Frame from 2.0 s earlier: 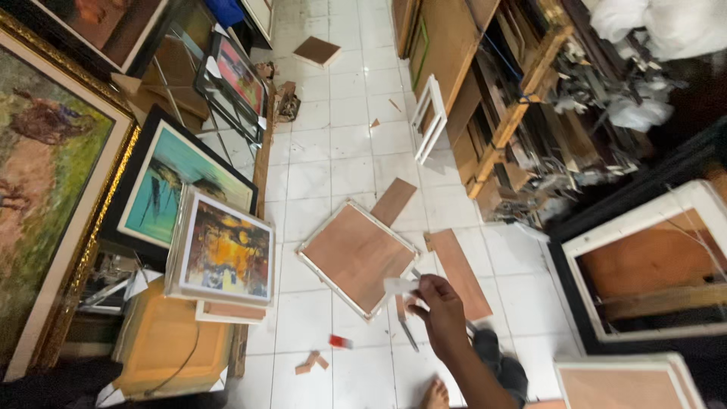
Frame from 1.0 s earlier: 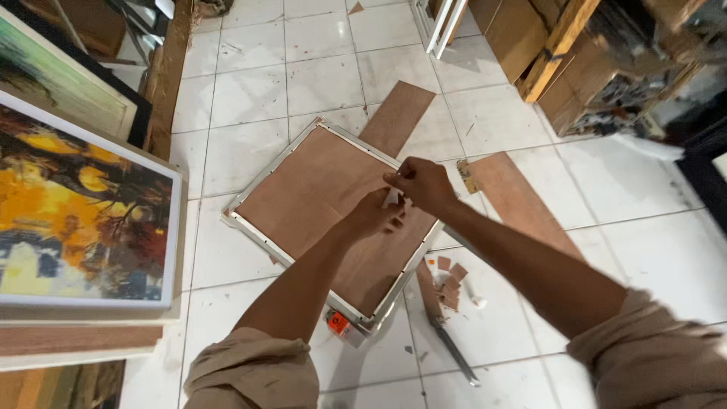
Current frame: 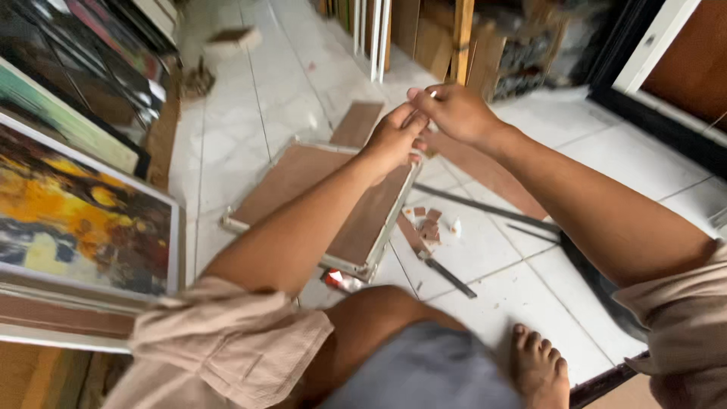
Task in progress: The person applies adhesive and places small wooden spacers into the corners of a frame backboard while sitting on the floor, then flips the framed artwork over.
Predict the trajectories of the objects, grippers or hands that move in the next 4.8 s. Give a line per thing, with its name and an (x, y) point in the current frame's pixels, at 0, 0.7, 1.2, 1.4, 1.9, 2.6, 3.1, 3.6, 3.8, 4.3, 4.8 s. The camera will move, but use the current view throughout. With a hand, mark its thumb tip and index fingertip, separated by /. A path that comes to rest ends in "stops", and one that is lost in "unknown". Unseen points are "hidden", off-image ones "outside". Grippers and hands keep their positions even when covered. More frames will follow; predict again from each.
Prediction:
small white glue bottle: (423, 123) (420, 138) (387, 206) (394, 213) (409, 229) (469, 241) (471, 257) (466, 252) (461, 257) (460, 257) (486, 258)
long metal cutter blade: (450, 276) (450, 276) (450, 276) (450, 276) (451, 193) (576, 161) (501, 177) (491, 207) (485, 214) (479, 191) (663, 196)
small white glue cap: (433, 94) (439, 105) (426, 304) (431, 313) stops
left hand: (425, 115)/(430, 113) (420, 122)/(433, 124) (386, 198)/(390, 194) (393, 204)/(393, 201) (408, 223)/(407, 221) (472, 239)/(475, 240) (472, 251)/(476, 251) (472, 250)/(472, 246) (462, 258)/(466, 255) (467, 256)/(467, 254) (491, 255)/(493, 255)
right hand: (413, 96)/(414, 113) (422, 85)/(430, 111) (421, 292)/(424, 283) (430, 267)/(436, 258) (454, 246)/(459, 252) (564, 214)/(578, 225) (493, 227)/(505, 224) (499, 235)/(513, 241) (503, 243)/(511, 243) (503, 221)/(511, 223) (667, 230)/(661, 248)

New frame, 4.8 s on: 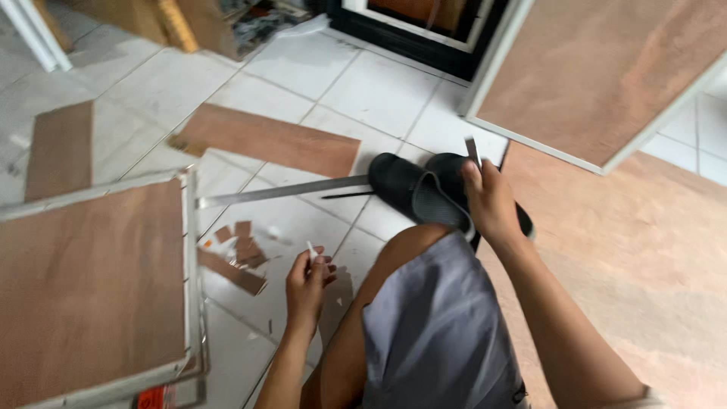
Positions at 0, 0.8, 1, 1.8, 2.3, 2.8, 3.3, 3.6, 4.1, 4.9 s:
small white glue bottle: (315, 260) (508, 251) (513, 255) (514, 254) (513, 256) (513, 259) (517, 256) (508, 255) (525, 224) (383, 189)
long metal cutter blade: (473, 152) (542, 234) (537, 241) (528, 241) (526, 238) (526, 242) (529, 244) (542, 272) (535, 278) (557, 299)
left hand: (319, 256)/(320, 249) (521, 246)/(522, 248) (522, 250)/(517, 248) (518, 247)/(518, 251) (511, 251)/(515, 255) (507, 248)/(514, 253) (525, 246)/(519, 249) (514, 242)/(511, 240) (534, 225)/(532, 214) (378, 199)/(376, 180)
right hand: (467, 165)/(464, 180) (540, 242)/(535, 252) (535, 249)/(532, 263) (526, 246)/(530, 261) (522, 236)/(525, 257) (521, 239)/(524, 260) (525, 250)/(527, 270) (541, 280)/(545, 281) (533, 293)/(543, 280) (380, 205)/(385, 193)

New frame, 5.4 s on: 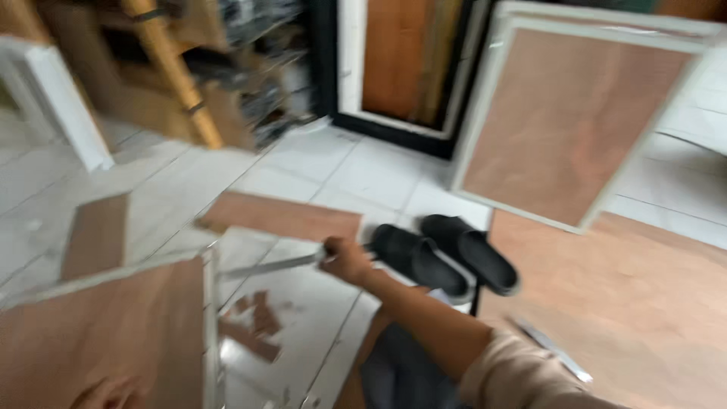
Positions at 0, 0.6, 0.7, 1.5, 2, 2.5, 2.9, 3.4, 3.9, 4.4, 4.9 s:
small white glue bottle: (324, 257) (306, 303) (307, 302) (312, 306) (201, 360) outside outside outside outside (220, 400) (227, 389)
right hand: (318, 266)/(323, 254) (311, 313)/(306, 298) (311, 311)/(305, 297) (301, 309)/(313, 295) (209, 375)/(216, 351) outside outside outside outside (218, 400)/(221, 389) (236, 387)/(227, 385)

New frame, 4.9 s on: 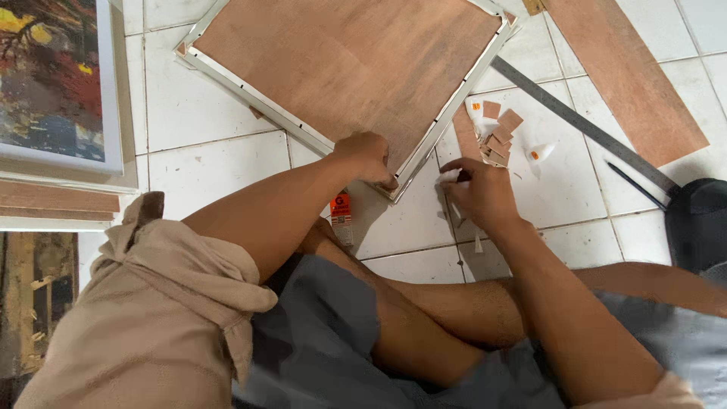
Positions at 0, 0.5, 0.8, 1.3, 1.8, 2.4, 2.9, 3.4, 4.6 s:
white picture frame with plywood backboard: (345, 68) (345, 68) (345, 68) (345, 68) (345, 68) (345, 68) (345, 68) (345, 68) (331, 6)
left hand: (388, 180)/(377, 173) (388, 178)/(376, 174) (386, 175)/(376, 173) (386, 176)/(377, 174) (382, 175)/(376, 174) (391, 164)/(383, 160) (341, 80)/(352, 102) (386, 135)/(370, 161) (382, 95)/(371, 108)
right hand: (449, 181)/(443, 171) (440, 206)/(446, 187) (410, 217)/(402, 191) (411, 217)/(404, 189) (414, 210)/(402, 185) (426, 183)/(428, 211) (415, 193)/(417, 186) (404, 184)/(420, 174) (439, 149)/(427, 162)

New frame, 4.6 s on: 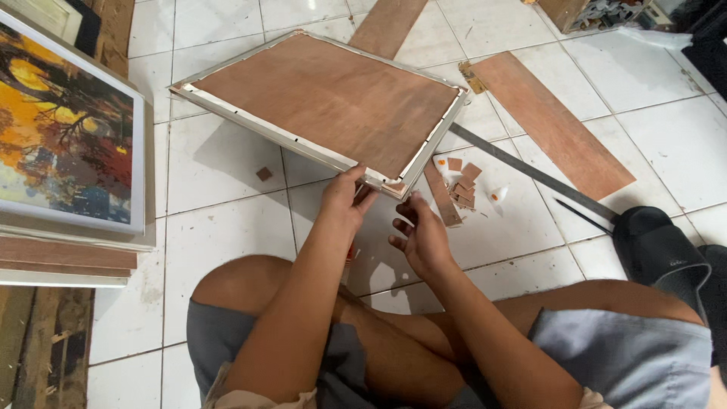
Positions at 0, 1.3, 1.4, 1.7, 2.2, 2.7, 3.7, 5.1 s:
left hand: (365, 158)/(358, 168) (368, 153)/(360, 163) (369, 155)/(360, 164) (386, 166)/(362, 163) (394, 180)/(364, 160) (391, 188)/(363, 164) stops
right hand: (412, 194)/(404, 205) (423, 192)/(416, 187) (427, 188)/(417, 184) (418, 184)/(406, 193) (401, 186)/(399, 199) (407, 199)/(417, 176) (410, 202)/(401, 183) (415, 204)/(424, 198)

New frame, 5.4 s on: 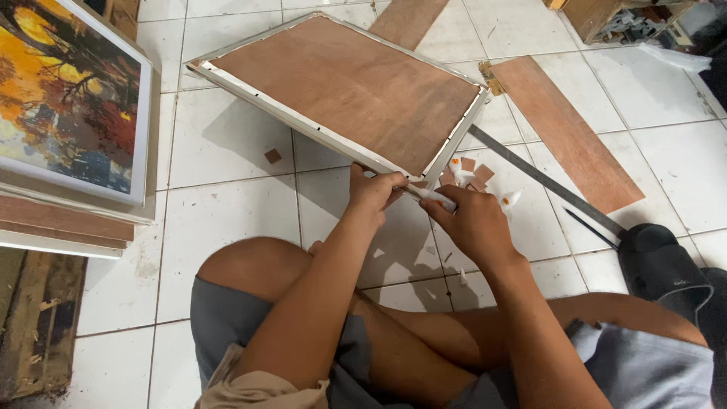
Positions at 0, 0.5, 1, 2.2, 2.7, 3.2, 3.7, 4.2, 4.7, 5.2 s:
small white glue bottle: (438, 199) (435, 197) (435, 196) (477, 228) (483, 222) hidden hidden hidden hidden hidden
right hand: (428, 201)/(436, 198) (423, 201)/(433, 199) (421, 196)/(433, 196) (469, 240)/(465, 225) (493, 232)/(478, 210) (434, 171)/(418, 197) (413, 184)/(415, 194) (414, 184)/(416, 193) (417, 182)/(414, 190) (422, 177)/(411, 190)

